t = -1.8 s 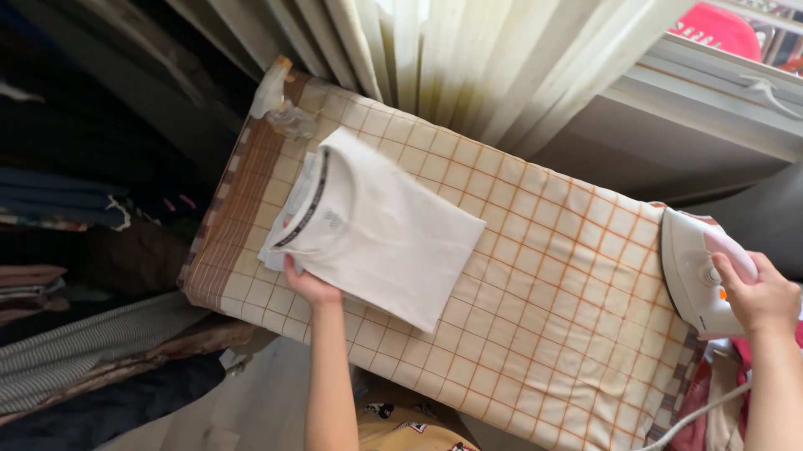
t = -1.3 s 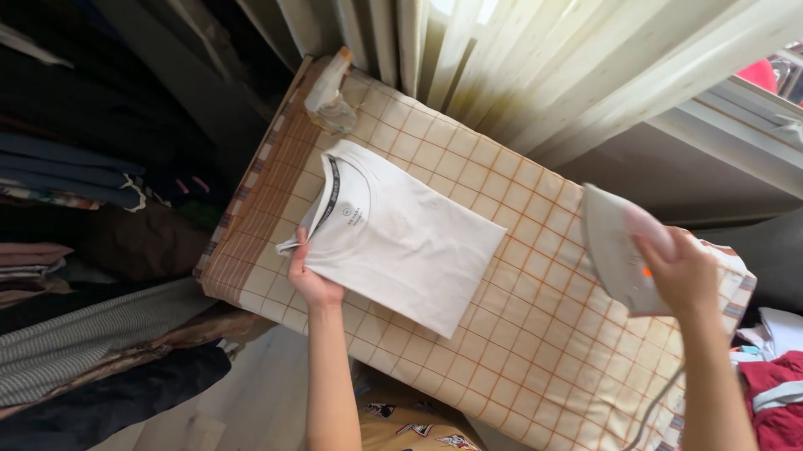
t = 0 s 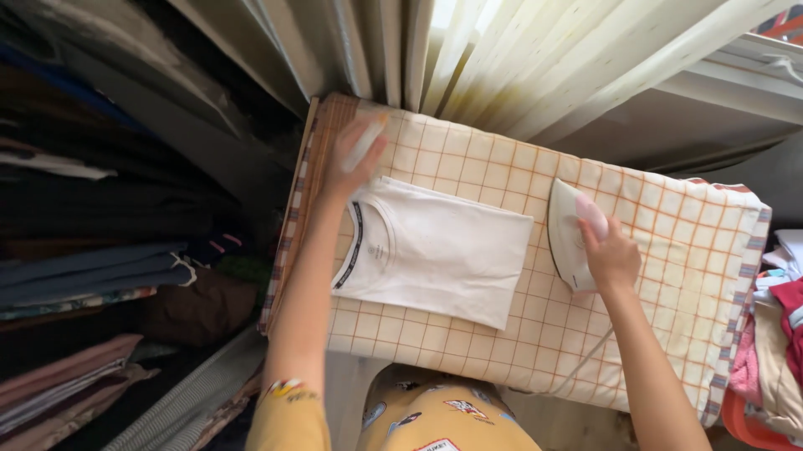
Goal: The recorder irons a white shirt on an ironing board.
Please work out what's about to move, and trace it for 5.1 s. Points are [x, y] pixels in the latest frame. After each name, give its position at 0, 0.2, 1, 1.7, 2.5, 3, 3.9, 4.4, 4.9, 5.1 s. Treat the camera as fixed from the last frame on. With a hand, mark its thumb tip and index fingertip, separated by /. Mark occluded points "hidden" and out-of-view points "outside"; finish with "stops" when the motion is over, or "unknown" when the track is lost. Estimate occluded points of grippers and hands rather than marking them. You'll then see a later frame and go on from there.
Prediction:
white and pink iron: [578, 232] [584, 241] [547, 246] [406, 262] [440, 262] [532, 272] [441, 192] [431, 231] [476, 339] [516, 263]
clear spray bottle: [363, 148] [350, 244] [347, 268] [372, 131] stops
left hand: [384, 140]/[382, 122] [369, 243]/[360, 221] [374, 280]/[356, 264] [397, 122]/[381, 108] [308, 247]/[270, 233] [381, 296]/[367, 287] [391, 277]/[379, 261] [373, 288]/[362, 290] [349, 263]/[342, 260] [390, 290]/[383, 287]
right hand: [579, 219]/[601, 223] [589, 228]/[609, 235] [546, 237]/[566, 242] [390, 270]/[412, 269] [422, 267]/[441, 266] [533, 272]/[547, 278] [428, 195]/[451, 181] [418, 231]/[446, 227] [469, 348]/[487, 334] [505, 265]/[527, 266]

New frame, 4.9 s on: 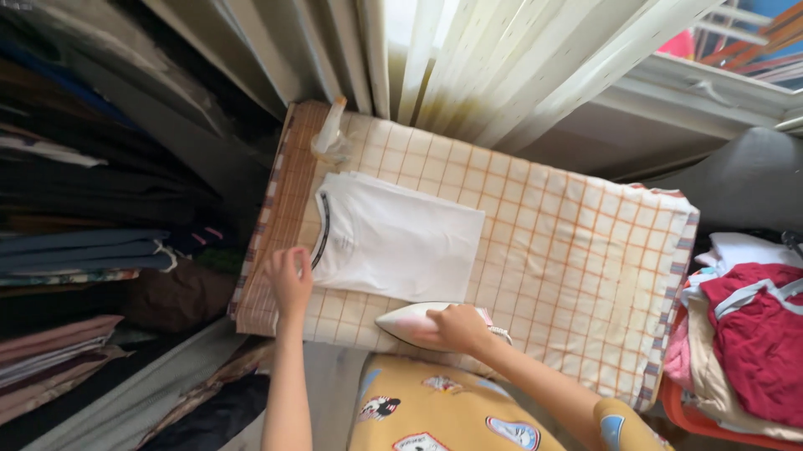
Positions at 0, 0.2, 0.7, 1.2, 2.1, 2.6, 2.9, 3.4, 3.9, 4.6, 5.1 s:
white T-shirt: [398, 241] [398, 241] [397, 245] [575, 292] [512, 286] stops
white and pink iron: [424, 326] [460, 255] [599, 282] [644, 308] [533, 260] [592, 276] [556, 317] [603, 336] [625, 342] [472, 278] [422, 308]
clear spray bottle: [330, 137] [330, 137] [330, 137] [330, 137] [330, 137] [330, 137] [354, 135] [426, 278] [394, 271] [396, 165] [410, 167]
left hand: [307, 254]/[301, 251] [345, 278]/[338, 276] [480, 281]/[477, 271] [514, 318]/[547, 273] [455, 271]/[434, 271] [388, 233]/[360, 219] [400, 126]/[376, 99] [477, 300]/[476, 285] [448, 288]/[443, 281] [421, 156]/[411, 150] [438, 197]/[411, 139]
right hand: [416, 333]/[436, 322] [449, 256]/[471, 259] [599, 268]/[614, 287] [649, 294]/[654, 303] [525, 254]/[543, 264] [596, 259]/[605, 276] [556, 312]/[565, 332] [609, 328]/[610, 347] [633, 339]/[633, 355] [464, 274]/[475, 282] [407, 313]/[420, 313]

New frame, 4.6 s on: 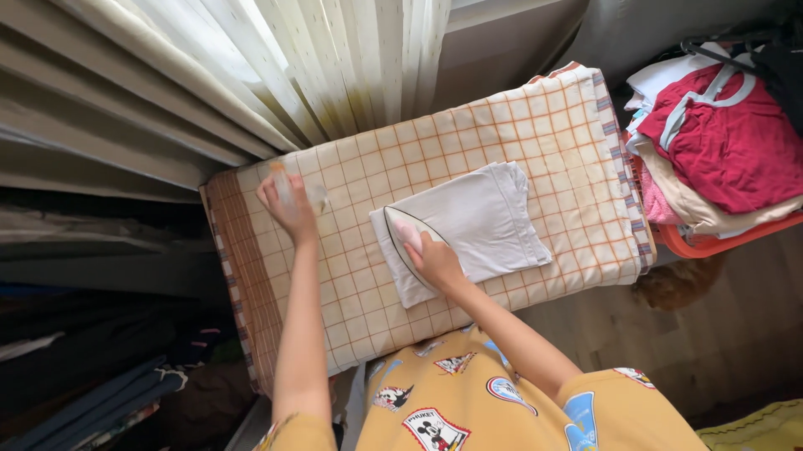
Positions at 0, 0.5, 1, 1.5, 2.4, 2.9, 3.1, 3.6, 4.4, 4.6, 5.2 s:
white and pink iron: [417, 244] [390, 295] [378, 219] [390, 184] [452, 176] [488, 162] [512, 213] [529, 218] [464, 250] [467, 268] [536, 266]
clear spray bottle: [294, 192] [309, 188] stops
left hand: [295, 176]/[284, 176] [341, 197]/[282, 165] [370, 285]/[368, 281] [405, 284]/[396, 288] [382, 199]/[376, 200] [388, 197]/[381, 200] [388, 197]/[380, 200] [384, 193]/[380, 198] [362, 271]/[366, 267] [353, 286]/[358, 283] [362, 286]/[364, 283]
right hand: [407, 245]/[422, 245] [380, 310]/[394, 301] [366, 234]/[384, 220] [377, 189]/[399, 175] [451, 198]/[463, 182] [480, 166]/[495, 166] [504, 218]/[519, 222] [520, 215]/[533, 226] [452, 260]/[473, 251] [457, 289]/[472, 274] [518, 271]/[537, 266]

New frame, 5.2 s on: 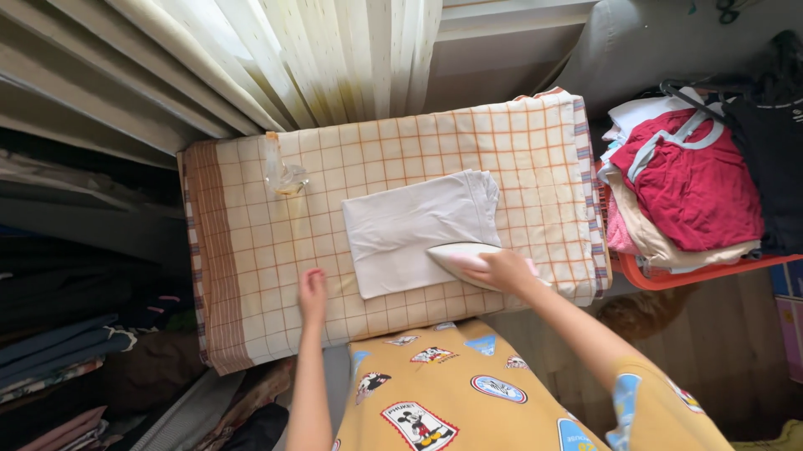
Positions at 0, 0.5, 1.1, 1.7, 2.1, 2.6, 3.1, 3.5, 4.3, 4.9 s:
white T-shirt: [422, 233] [422, 233] [422, 233] [422, 233] [422, 233] [422, 233] [421, 237] [458, 273] outside outside
white and pink iron: [477, 264] [454, 221] [372, 242] [462, 204] [434, 255] [512, 269] [523, 165] [515, 164] stops
left hand: [317, 272]/[320, 269] [372, 275]/[361, 282] [358, 293]/[354, 302] [362, 263]/[352, 253] [365, 260]/[362, 239] [364, 260]/[355, 230] [396, 253]/[402, 197] [522, 317]/[557, 261] [731, 296]/[752, 281] [667, 255]/[682, 242]
right hand: [464, 271]/[484, 269] [438, 220]/[459, 221] [367, 255]/[384, 238] [456, 192]/[475, 200] [427, 258]/[448, 259] [504, 258]/[522, 271] [518, 187]/[528, 174] [540, 224]/[542, 223] outside outside

